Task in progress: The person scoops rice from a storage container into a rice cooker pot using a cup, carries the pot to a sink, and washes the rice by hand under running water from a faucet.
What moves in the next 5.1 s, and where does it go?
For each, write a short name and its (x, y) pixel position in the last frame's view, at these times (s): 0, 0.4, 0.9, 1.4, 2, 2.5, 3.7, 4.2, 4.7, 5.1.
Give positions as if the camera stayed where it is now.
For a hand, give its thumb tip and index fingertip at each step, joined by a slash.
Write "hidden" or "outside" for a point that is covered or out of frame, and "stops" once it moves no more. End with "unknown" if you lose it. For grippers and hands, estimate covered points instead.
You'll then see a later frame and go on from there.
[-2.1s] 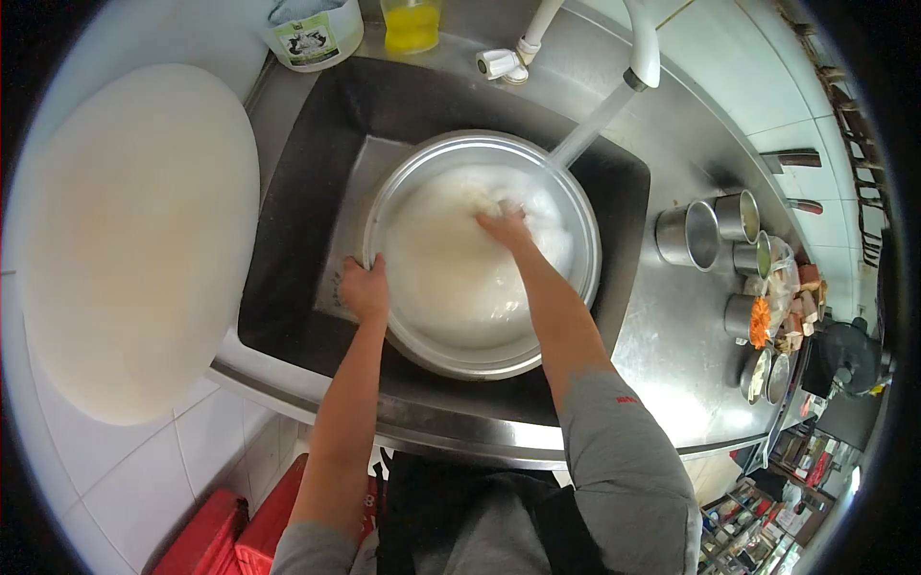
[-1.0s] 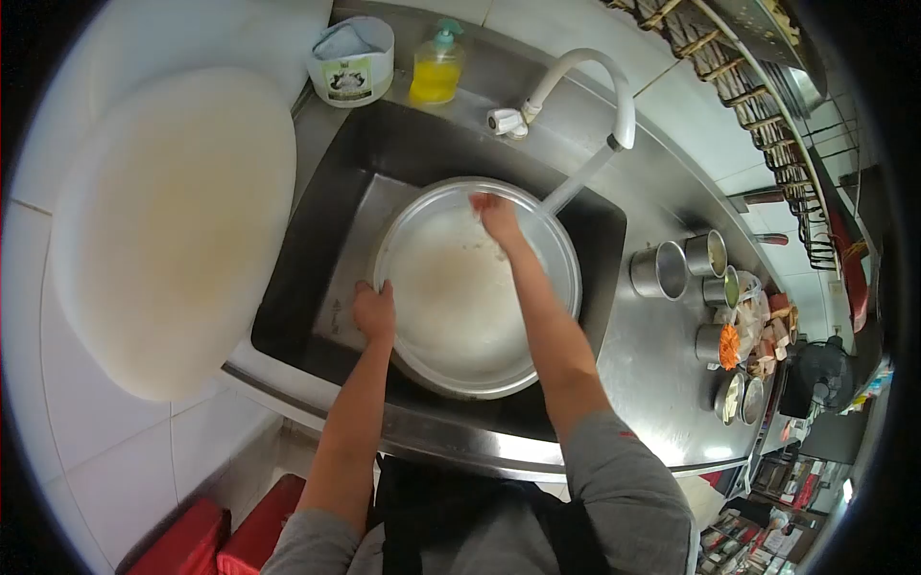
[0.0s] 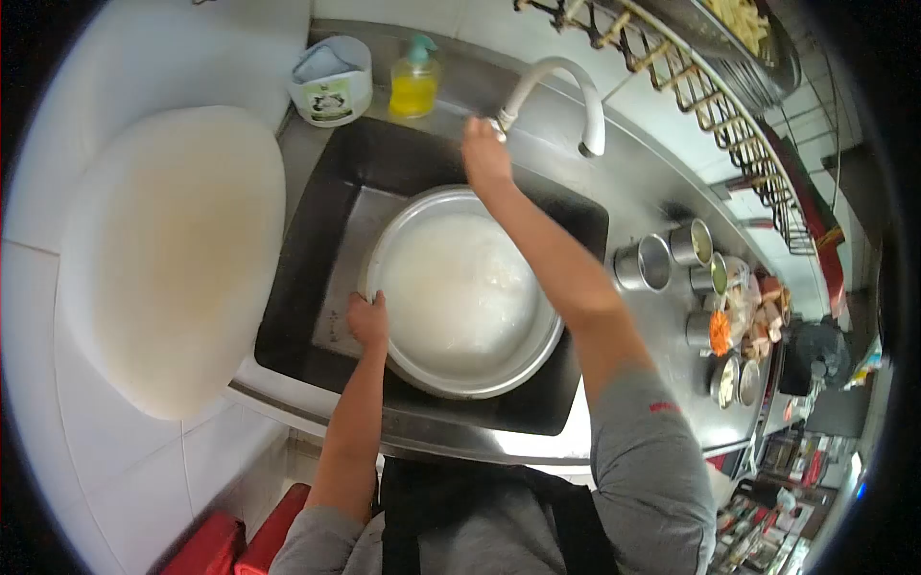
large metal rice cooker pot: (463, 292) (466, 291) (472, 299) (525, 351) (525, 400) (504, 395) (490, 390) (481, 385) (471, 384) (470, 376)
left hand: (380, 295)/(362, 299) (379, 295)/(362, 301) (367, 277)/(356, 291) (385, 295)/(384, 301) (370, 345)/(381, 346) (345, 349)/(370, 349) (335, 347)/(364, 349) (330, 350)/(357, 351) stops
right hand: (473, 140)/(473, 126) (543, 273)/(559, 273) (575, 282)/(580, 282) (679, 326)/(674, 323) (693, 371)/(694, 357) (691, 344)/(687, 335) (681, 316)/(670, 311) (674, 297)/(669, 287) (664, 286)/(656, 281) (658, 273)/(656, 265)

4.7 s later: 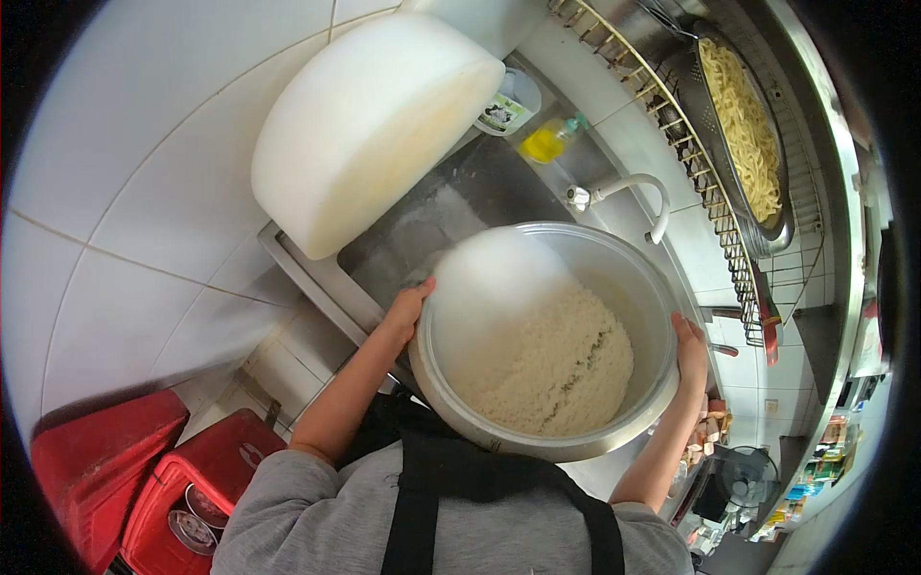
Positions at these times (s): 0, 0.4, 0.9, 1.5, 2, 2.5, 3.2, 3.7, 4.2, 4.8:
large metal rice cooker pot: (545, 341) (544, 337) (541, 334) (538, 329) (536, 327) (536, 327) (537, 325) (545, 325) (520, 299) (515, 302)
left hand: (435, 276)/(446, 290) (432, 277)/(445, 290) (426, 277)/(438, 288) (421, 279)/(434, 290) (418, 280)/(432, 292) (415, 281)/(430, 294) (416, 280)/(432, 290) (456, 247)/(447, 265) (461, 221)/(448, 240) (466, 256)/(442, 265)
right hand: (680, 313)/(671, 317) (676, 309)/(670, 312) (674, 297)/(680, 285) (669, 285)/(674, 275) (668, 278)/(673, 269) (667, 276)/(675, 263) (667, 276)/(671, 273) (639, 339)/(637, 340) (581, 332)/(576, 336) (566, 319)/(587, 311)

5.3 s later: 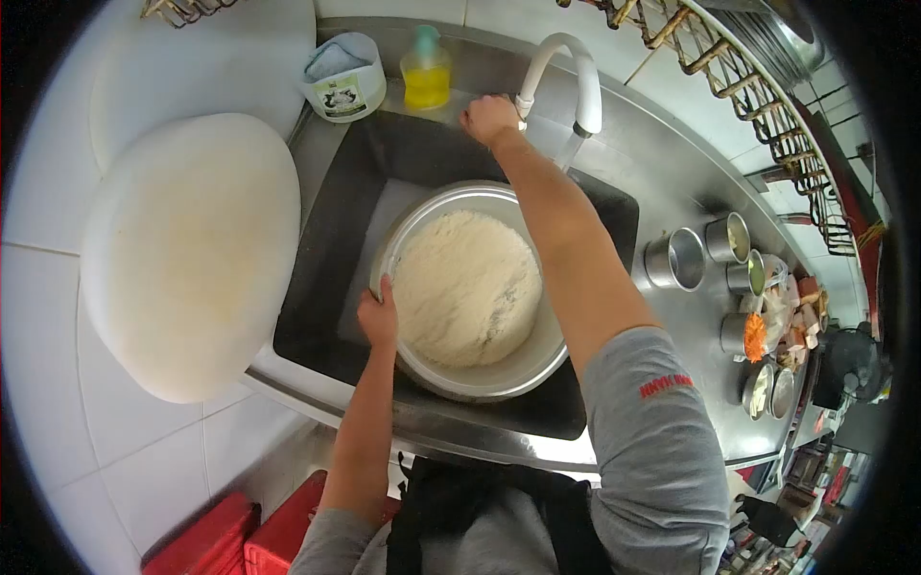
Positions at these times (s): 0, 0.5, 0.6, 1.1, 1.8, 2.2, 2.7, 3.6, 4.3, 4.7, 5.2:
right hand: (471, 125)/(477, 124) (514, 254)/(507, 251) (521, 239)/(514, 235) (435, 267)/(458, 241) (523, 253)/(520, 259) (481, 221)/(483, 217) (468, 324)/(459, 302) (398, 309)/(401, 294) (437, 253)/(439, 230) (472, 331)/(460, 325) (510, 243)/(503, 239)

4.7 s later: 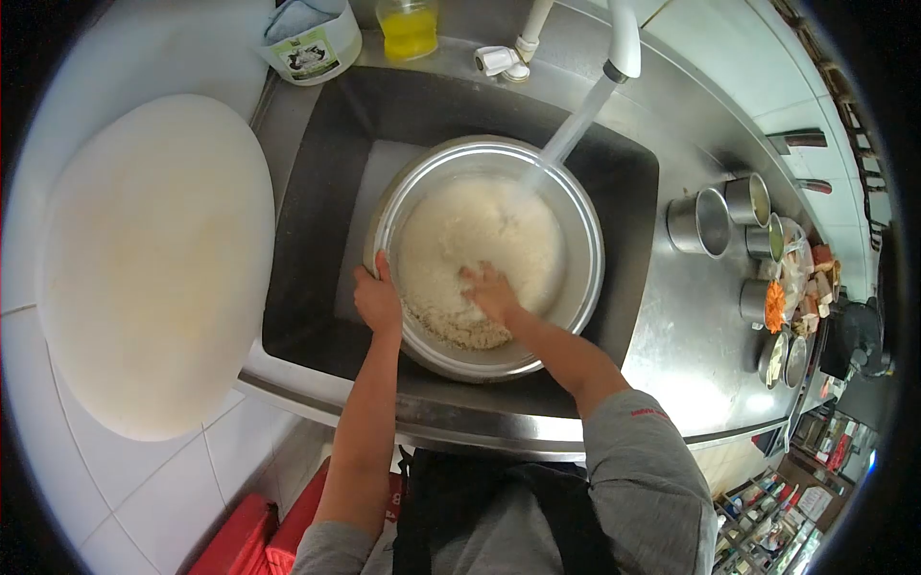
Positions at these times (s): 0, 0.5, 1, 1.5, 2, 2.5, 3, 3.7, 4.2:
right hand: (480, 302)/(466, 296) (516, 203)/(509, 198) (509, 269)/(537, 235) (475, 220)/(480, 204) (460, 314)/(447, 297) (461, 319)/(445, 298) (517, 209)/(517, 195) (445, 170)/(448, 169) (512, 309)/(494, 295)

